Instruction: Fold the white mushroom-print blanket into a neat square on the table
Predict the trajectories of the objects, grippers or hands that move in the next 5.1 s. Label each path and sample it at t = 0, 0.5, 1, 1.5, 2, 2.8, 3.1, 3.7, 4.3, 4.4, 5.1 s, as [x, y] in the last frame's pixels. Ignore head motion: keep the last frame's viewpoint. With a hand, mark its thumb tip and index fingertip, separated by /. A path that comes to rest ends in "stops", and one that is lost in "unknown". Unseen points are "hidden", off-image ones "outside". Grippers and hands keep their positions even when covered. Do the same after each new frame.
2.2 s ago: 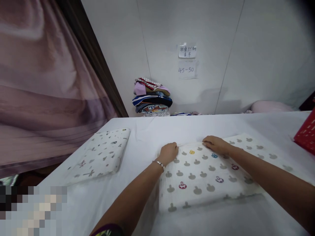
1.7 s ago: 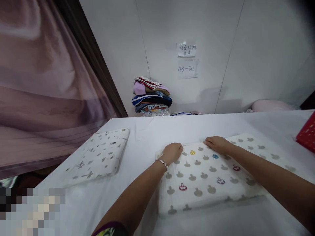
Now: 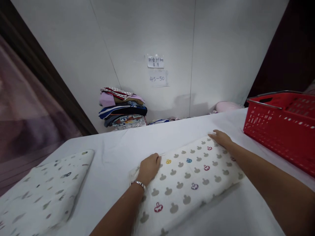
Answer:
white mushroom-print blanket: [190, 176] [191, 176] [192, 175] [190, 174] [192, 194] [195, 201] stops
left hand: [160, 158]/[158, 161] [160, 157]/[158, 161] [158, 157]/[158, 153] [160, 219]/[174, 204] outside/[165, 227] [126, 227]/[122, 215] [124, 229]/[119, 220] [126, 232]/[123, 225] [126, 227]/[123, 220] [124, 228]/[122, 218] outside
right hand: [210, 134]/[213, 131] [214, 136]/[218, 139] [233, 148]/[238, 153] [242, 158]/[244, 157] [258, 190]/[253, 173] outside/[188, 225] outside/[183, 227] outside/[185, 227] outside/[187, 220] outside/[188, 218] [216, 234]/[199, 222]

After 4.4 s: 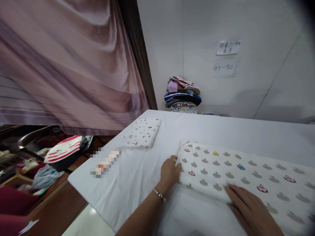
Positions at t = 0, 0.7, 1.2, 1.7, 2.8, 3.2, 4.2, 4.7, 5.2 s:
left hand: [179, 164]/[177, 159] [200, 193]/[206, 184] [194, 190]/[205, 190] [193, 168]/[192, 157] [210, 149]/[211, 146] [211, 149]/[211, 148] [213, 148]/[211, 147] [213, 144]/[212, 146] [213, 143]/[212, 146]
right hand: [232, 207]/[227, 189] [254, 216]/[239, 197] [279, 229]/[263, 211] [314, 217]/[310, 197] [265, 162]/[265, 162] [268, 168]/[261, 164] [258, 156]/[257, 162] [253, 154]/[261, 163] [251, 152]/[251, 156]

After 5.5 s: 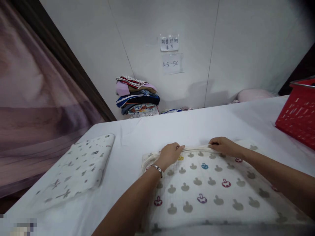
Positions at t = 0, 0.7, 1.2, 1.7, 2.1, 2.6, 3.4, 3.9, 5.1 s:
left hand: [184, 146]/[181, 151] [187, 148]/[185, 151] [189, 154]/[190, 153] [188, 151]/[188, 150] [196, 152]/[194, 151] [194, 146]/[193, 149] [197, 152]/[196, 149] [196, 153]/[197, 151] [196, 154]/[196, 154]
right hand: [209, 146]/[210, 150] [207, 146]/[211, 151] [210, 151]/[211, 154] [208, 147]/[209, 151] [208, 151]/[205, 151] [209, 151]/[206, 153] stops

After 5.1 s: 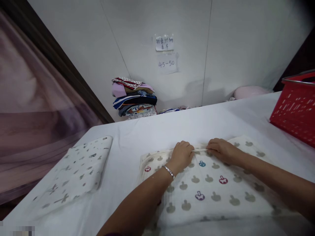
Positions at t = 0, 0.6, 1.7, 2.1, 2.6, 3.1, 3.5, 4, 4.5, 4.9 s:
left hand: [193, 153]/[194, 153] [193, 155]/[194, 156] [193, 150]/[193, 152] [193, 151]/[193, 152] [192, 151]/[194, 151] [190, 149]/[194, 147] [189, 149]/[194, 147] [193, 150]/[194, 148] [198, 146]/[195, 150] [197, 146]/[194, 149]
right hand: [208, 149]/[207, 153] [209, 150]/[206, 151] [209, 146]/[211, 151] [208, 147]/[210, 151] [210, 146]/[208, 148] [223, 147]/[226, 146] [242, 139]/[243, 140] [243, 138]/[245, 139] [244, 134]/[248, 140] [242, 137]/[245, 141]

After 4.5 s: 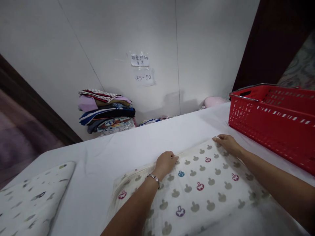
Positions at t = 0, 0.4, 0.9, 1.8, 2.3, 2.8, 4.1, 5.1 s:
white mushroom-print blanket: [183, 193] [183, 193] [183, 192] [180, 184] [180, 183] [180, 182] [186, 183] [183, 185]
left hand: [177, 157]/[175, 161] [176, 157]/[174, 160] [176, 158]/[174, 159] [171, 153]/[169, 154] [171, 153]/[169, 154] [170, 153]/[169, 154] [173, 154]/[170, 156] [144, 176]/[140, 173]
right hand: [212, 139]/[216, 144] [212, 142]/[215, 145] [213, 143]/[215, 143] [204, 137]/[206, 138] [220, 148]/[221, 147] [226, 154]/[227, 152] [197, 152]/[196, 145] [193, 159]/[189, 154]

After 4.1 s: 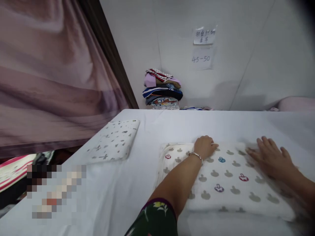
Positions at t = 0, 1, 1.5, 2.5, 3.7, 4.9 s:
left hand: [219, 145]/[214, 145] [186, 150]/[183, 145] [182, 148]/[182, 146] [183, 153]/[183, 154] [180, 144]/[179, 144] [197, 145]/[196, 145]
right hand: [251, 156]/[251, 149] [241, 160]/[235, 154] [244, 160]/[236, 155] [244, 160]/[235, 155] [238, 157]/[237, 146] [235, 154]/[238, 144]

